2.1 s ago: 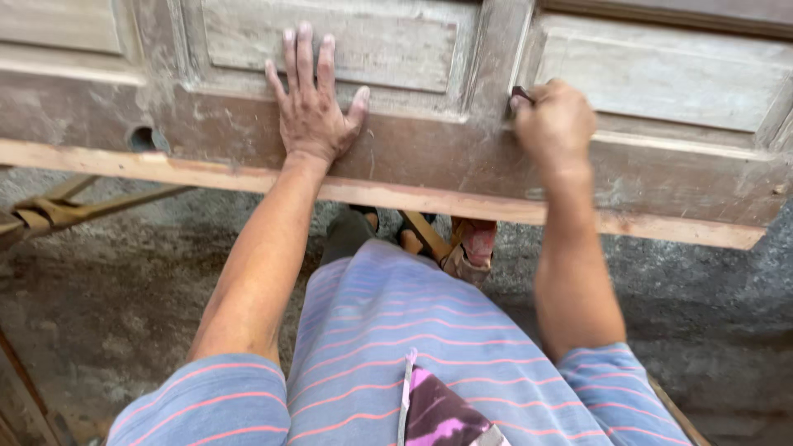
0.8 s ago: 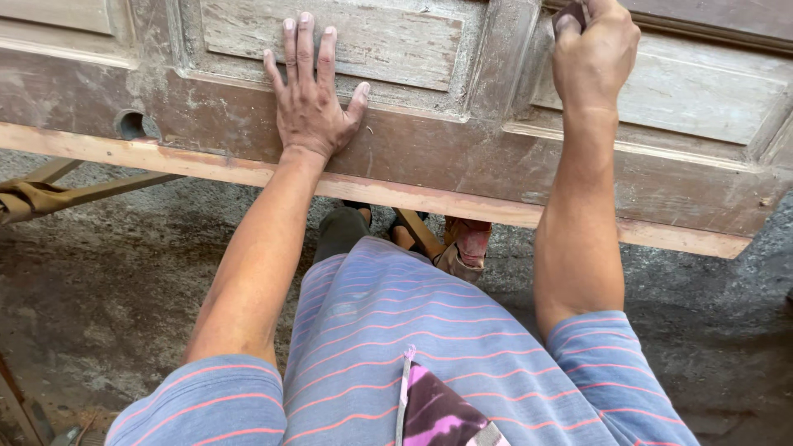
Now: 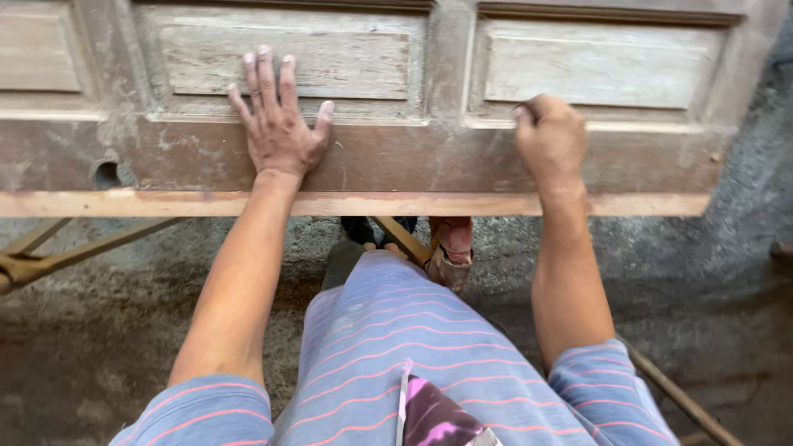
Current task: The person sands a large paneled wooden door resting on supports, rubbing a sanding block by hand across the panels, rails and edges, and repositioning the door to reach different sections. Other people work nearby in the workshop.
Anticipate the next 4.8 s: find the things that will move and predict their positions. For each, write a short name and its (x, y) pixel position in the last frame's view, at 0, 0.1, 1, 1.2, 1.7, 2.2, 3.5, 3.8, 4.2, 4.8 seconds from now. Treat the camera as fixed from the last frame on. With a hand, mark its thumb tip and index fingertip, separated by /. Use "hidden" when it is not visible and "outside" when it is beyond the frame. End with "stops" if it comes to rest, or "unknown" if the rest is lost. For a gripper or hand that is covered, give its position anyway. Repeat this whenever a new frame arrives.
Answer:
folded maroon sandpaper: (527, 110) (586, 102) (606, 106) stops
dark narrow metal scraper: hidden hidden hidden (563, 19) (466, 34) hidden hidden (455, 49) (451, 78) (453, 79)
left hand: (324, 101)/(284, 56) (324, 99)/(285, 57) (357, 122)/(306, 127) (357, 126)/(304, 129) (360, 128)/(307, 131) (356, 130)/(304, 132) (350, 128)/(298, 130) stops
right hand: (521, 113)/(524, 113) (576, 99)/(584, 102) unknown

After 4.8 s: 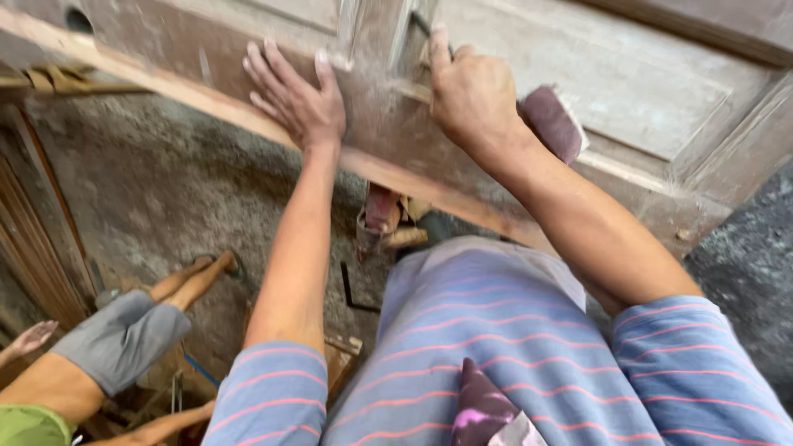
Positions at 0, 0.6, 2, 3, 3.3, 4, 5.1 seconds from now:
dark narrow metal scraper: (425, 27) (416, 37) (433, 9) (414, 77) (421, 54) outside (430, 30)
right hand: (452, 71)/(439, 31) (454, 70)/(437, 28) (457, 61)/(445, 35) (449, 71)/(435, 38) (459, 54)/(446, 22) (469, 22)/outside (468, 37)/(456, 0)

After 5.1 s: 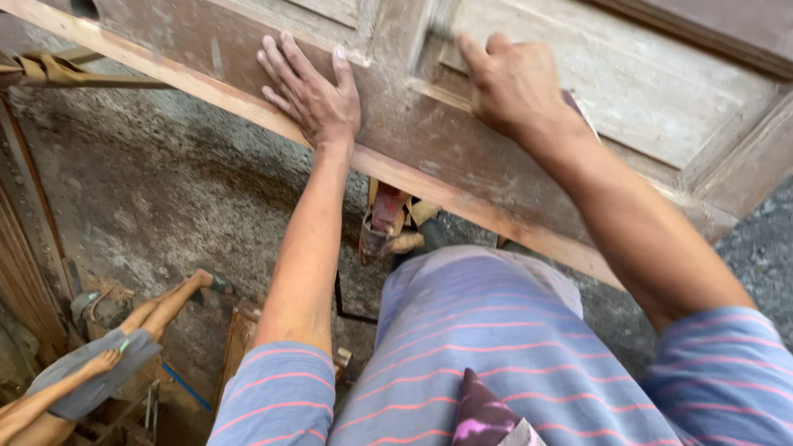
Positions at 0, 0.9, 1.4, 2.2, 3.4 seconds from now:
dark narrow metal scraper: (446, 33) (427, 82) (444, 26) (456, 84) (547, 154)
left hand: (336, 51)/(279, 31) (336, 48)/(277, 29) (334, 52)/(277, 34) (323, 54)/(271, 35) (347, 23)/(294, 10)
right hand: (483, 42)/(473, 5) (470, 80)/(451, 42) (466, 67)/(458, 41) (467, 114)/(463, 96) (546, 172)/(545, 143)

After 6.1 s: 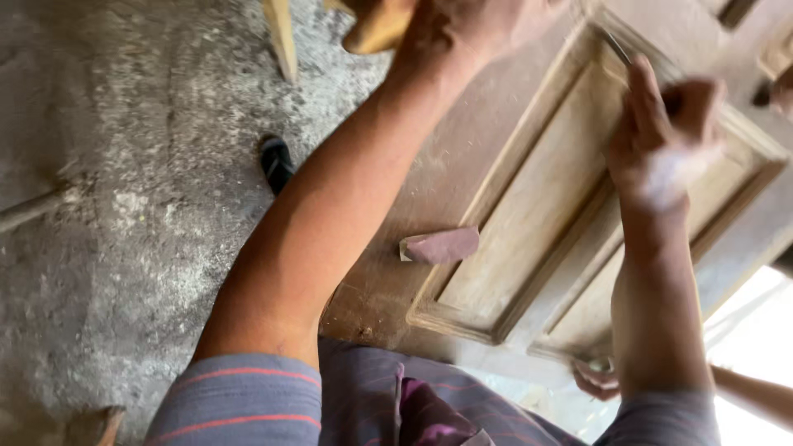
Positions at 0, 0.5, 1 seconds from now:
dark narrow metal scraper: (623, 57) (623, 55) (583, 106)
right hand: (652, 86)/(643, 66) (647, 91)/(634, 61) (578, 125)/(592, 115)

